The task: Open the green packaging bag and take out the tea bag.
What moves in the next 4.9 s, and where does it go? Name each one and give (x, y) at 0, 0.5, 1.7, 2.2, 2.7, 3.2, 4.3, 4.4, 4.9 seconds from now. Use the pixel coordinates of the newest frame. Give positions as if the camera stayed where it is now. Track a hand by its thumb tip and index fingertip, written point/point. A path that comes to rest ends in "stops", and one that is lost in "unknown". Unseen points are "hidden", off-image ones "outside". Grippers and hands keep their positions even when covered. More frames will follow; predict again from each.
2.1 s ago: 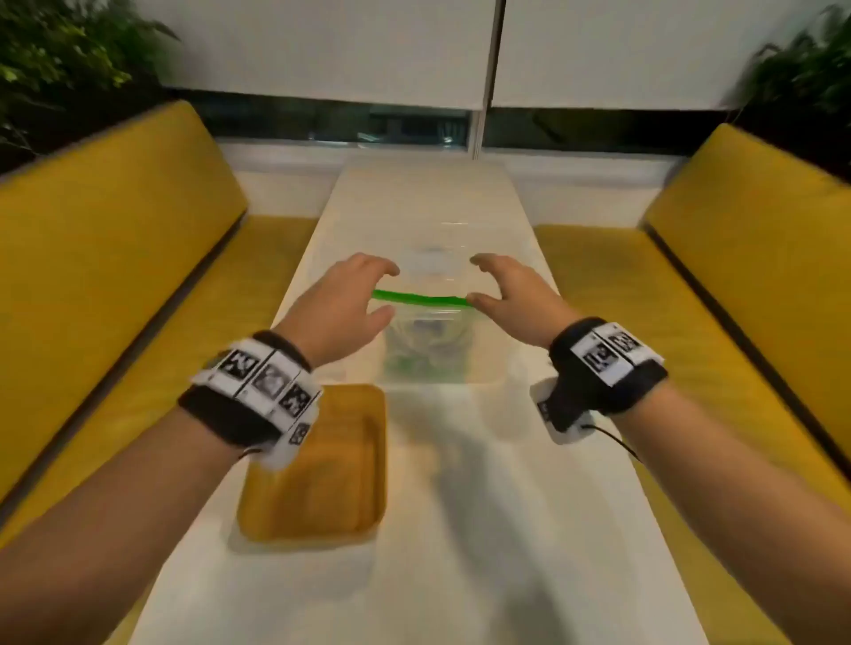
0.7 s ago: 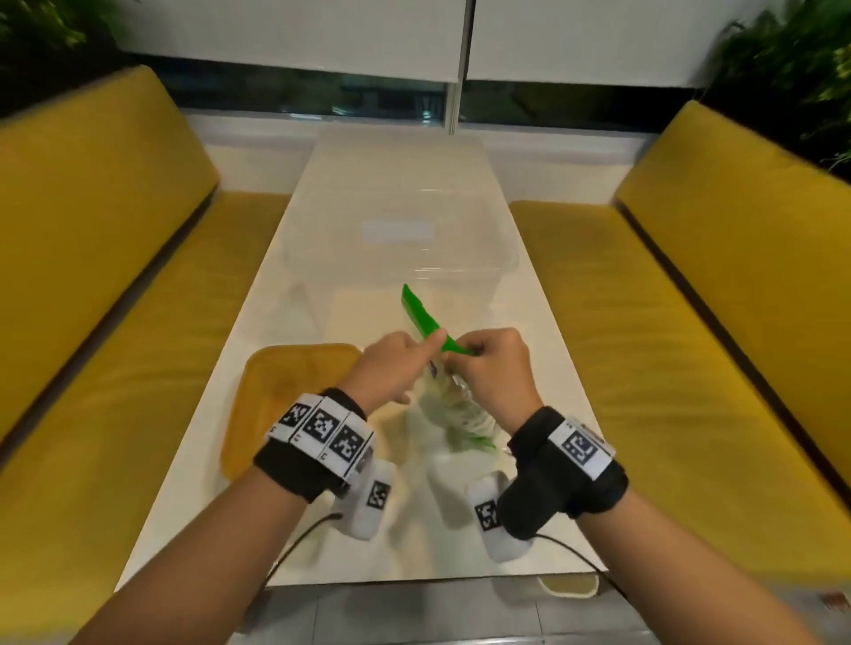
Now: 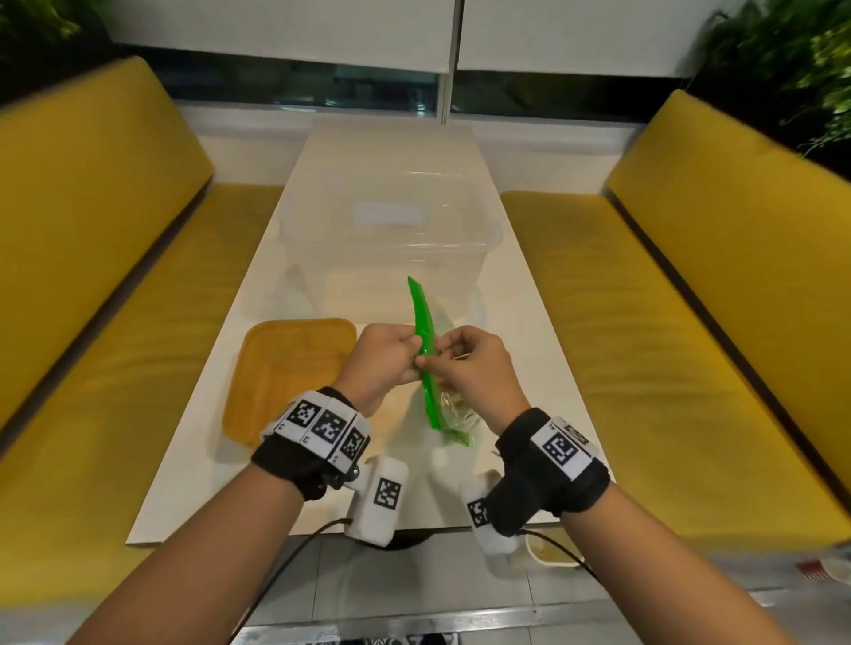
clear zip bag with green trim: (439, 376) (433, 357) (450, 355) (447, 354) (451, 365) (430, 394) (447, 377) (440, 377) (437, 375)
left hand: (419, 341)/(438, 346) (412, 332)/(419, 345) (412, 334)/(418, 338) (425, 322)/(436, 317) (458, 342)/(435, 325) (392, 334)/(397, 340) (413, 345)/(416, 346) (400, 332)/(410, 344) (394, 339)/(400, 348)
right hand: (419, 361)/(435, 355) (454, 339)/(450, 344) (480, 326)/(477, 333) (466, 322)/(455, 328) (475, 345)/(483, 342) (467, 370)/(494, 372) (489, 337)/(474, 352) (491, 330)/(467, 341) (491, 352)/(491, 358)

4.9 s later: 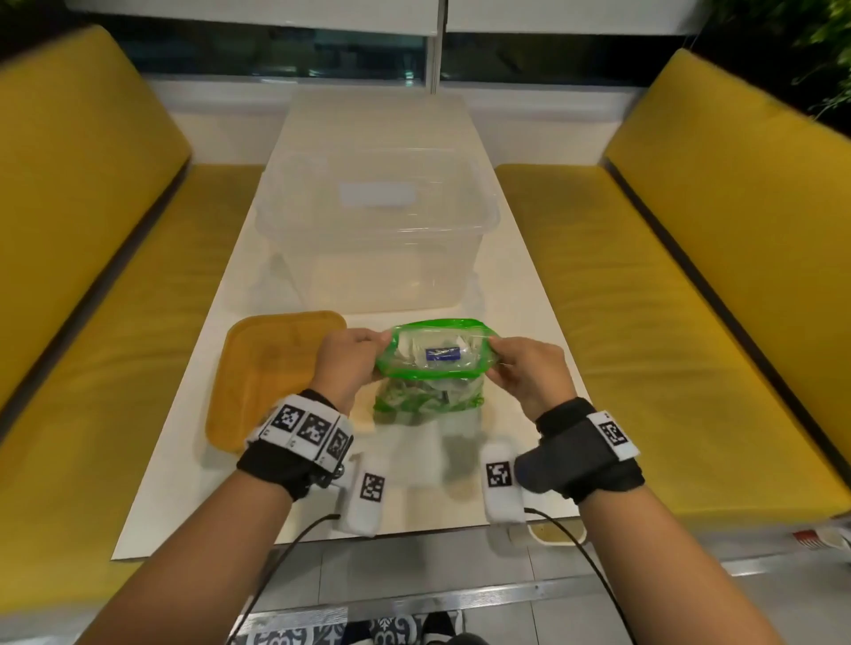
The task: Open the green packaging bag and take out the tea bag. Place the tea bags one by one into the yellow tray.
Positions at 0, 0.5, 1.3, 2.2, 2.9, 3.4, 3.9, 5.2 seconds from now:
clear zip bag with green trim: (433, 370) (446, 374) (440, 363) (433, 362) (440, 381) (451, 387) (440, 378) (435, 379)
left hand: (386, 333)/(393, 343) (398, 362)/(414, 357) (403, 339)/(413, 341) (395, 347)/(411, 337) (411, 376)/(421, 344) (424, 375)/(427, 353) (416, 366)/(423, 337) (411, 340)/(424, 320)
right hand: (490, 344)/(490, 350) (484, 360)/(467, 352) (477, 335)/(475, 345) (487, 355)/(477, 341) (483, 380)/(467, 357) (496, 374)/(484, 366) (482, 364)/(470, 344) (473, 348)/(467, 351)

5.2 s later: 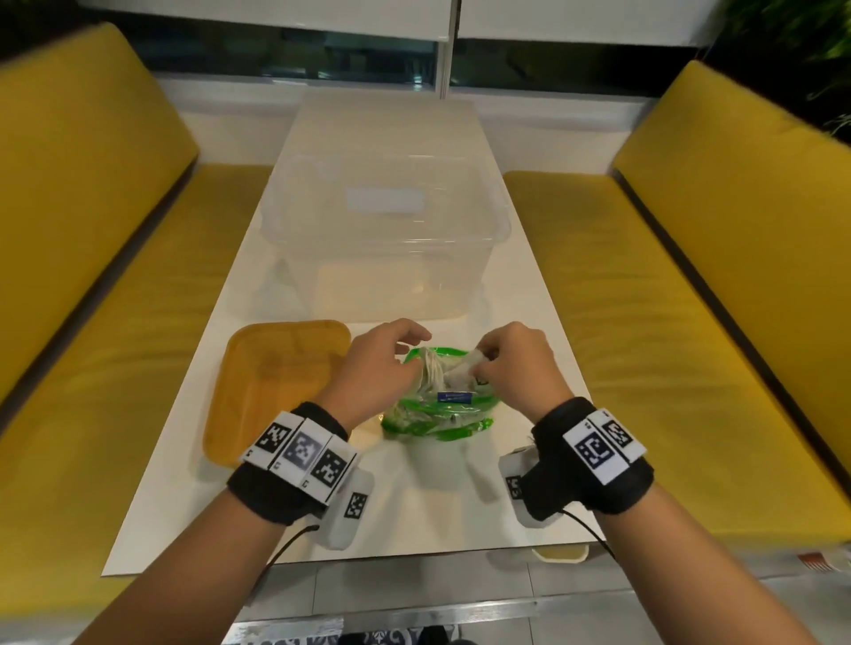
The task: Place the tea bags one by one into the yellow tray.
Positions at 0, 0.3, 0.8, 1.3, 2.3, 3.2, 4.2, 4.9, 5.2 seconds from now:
stack of tea bags: (449, 371) (467, 320) (404, 346) (344, 351) (350, 350) (379, 396) (202, 362) (169, 345) (182, 357)
small bunch of tea bags: hidden hidden hidden hidden (472, 308) (388, 369) hidden hidden hidden
tea bag with green tag: hidden hidden hidden hidden hidden hidden (264, 319) (274, 314) (301, 324)
left hand: (418, 355)/(432, 335) (479, 333)/(461, 282) (437, 337)/(452, 334) (361, 343)/(382, 330) (367, 317)/(379, 316) (405, 369)/(415, 372) (217, 348)/(242, 339) (188, 335)/(201, 313) (214, 342)/(205, 332)
right hand: (481, 364)/(475, 367) (483, 313)/(472, 307) (420, 319)/(410, 307) (415, 343)/(442, 352) (495, 287)/(493, 295) (390, 349)/(380, 357) (273, 314)/(265, 303) (279, 295)/(274, 297) (312, 309)/(280, 297)

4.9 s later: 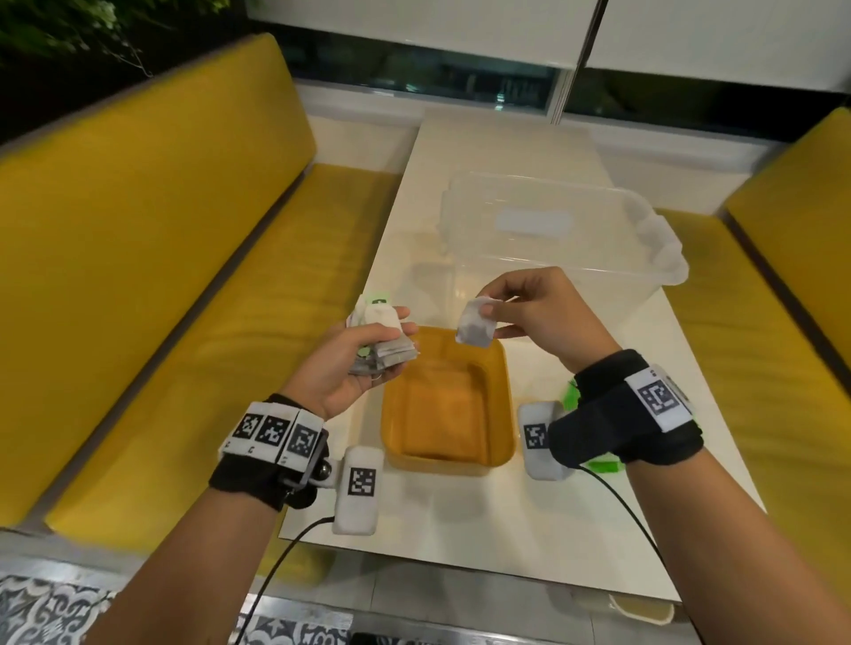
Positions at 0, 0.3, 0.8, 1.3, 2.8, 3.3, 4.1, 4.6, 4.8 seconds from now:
stack of tea bags: (380, 338) (391, 350) (422, 349) (430, 378) (313, 362) (338, 359) (329, 356) stops
tea bag with green tag: (476, 323) (505, 337) (508, 359) (474, 373) (415, 354) (411, 376) (413, 361) stops
left hand: (398, 331)/(411, 312) (424, 341)/(409, 330) (449, 350)/(459, 324) (456, 379)/(478, 356) (329, 354)/(338, 339) (357, 349)/(361, 337) (346, 344)/(349, 333) (338, 340)/(344, 329) (340, 342)/(343, 331)
right hand: (485, 306)/(478, 307) (517, 325)/(492, 309) (525, 346)/(511, 354) (473, 355)/(479, 350) (424, 323)/(413, 321) (424, 386)/(429, 371) (409, 335)/(409, 335) stops

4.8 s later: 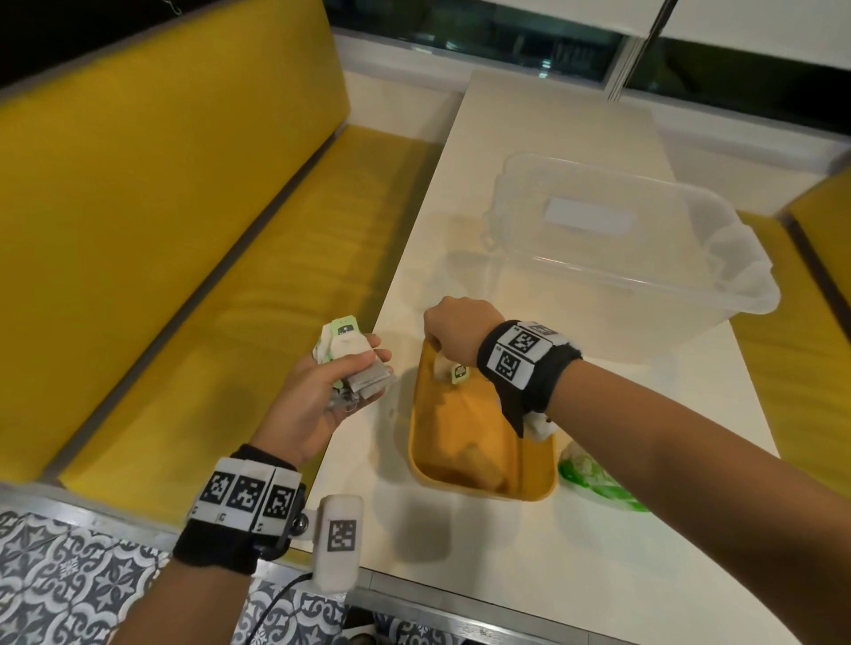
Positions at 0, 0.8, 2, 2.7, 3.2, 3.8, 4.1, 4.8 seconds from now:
stack of tea bags: (352, 362) (351, 367) (454, 385) (480, 377) (459, 369) (307, 373) (309, 373) (324, 366)
tea bag with green tag: (448, 368) (447, 362) hidden hidden hidden hidden hidden (444, 348)
tea bag with green tag: hidden hidden (478, 359) (519, 370) (493, 349) (441, 369) stops
left hand: (372, 347)/(375, 333) (370, 354)/(376, 343) (471, 355)/(491, 355) (522, 382)/(511, 360) (501, 363)/(490, 349) (334, 348)/(326, 348) (333, 347)/(328, 347) (345, 342)/(343, 345)
right hand: (442, 332)/(438, 336) (446, 351)/(446, 351) (495, 354)/(503, 345) (533, 359)/(532, 368) (501, 355)/(512, 346) (456, 365)/(448, 363) (457, 343)/(458, 346) (460, 354)/(471, 345)

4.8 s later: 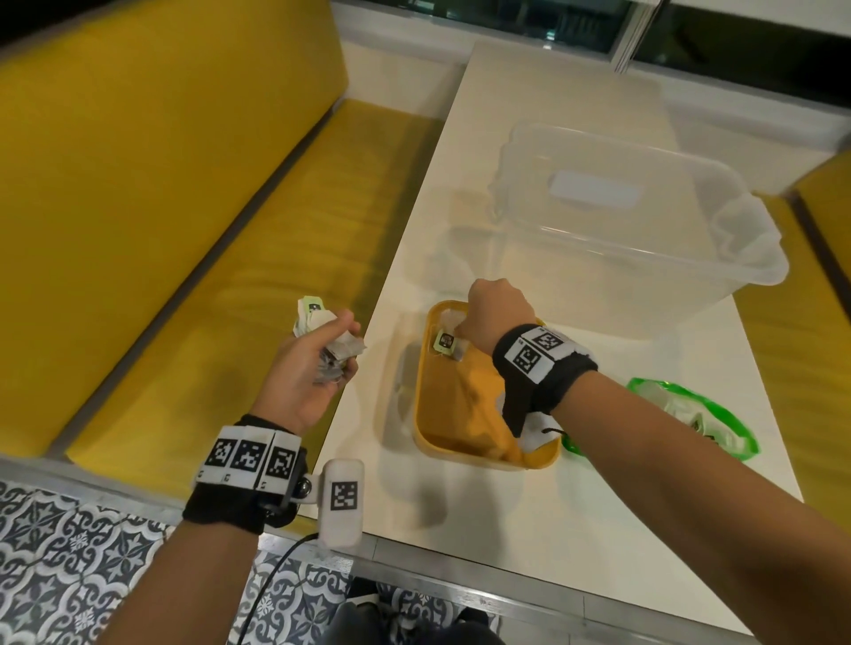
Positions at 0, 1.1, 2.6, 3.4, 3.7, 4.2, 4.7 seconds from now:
stack of tea bags: (328, 338) (411, 332) (404, 336) (314, 348) (323, 344) (329, 344) (332, 349)
tea bag with green tag: hidden hidden (458, 316) (454, 360) (458, 356) (453, 353) (446, 341)
left hand: (349, 314)/(347, 316) (433, 324)/(441, 308) (438, 321)/(431, 313) (342, 332)/(335, 330) (351, 330)/(343, 327) (358, 328)/(348, 326) (361, 331)/(350, 330)
right hand: (464, 327)/(476, 319) (434, 312)/(424, 290) (454, 315)/(459, 309) (451, 322)/(452, 330) (469, 317)/(476, 312) (470, 356)/(476, 354) (462, 332)/(464, 328)

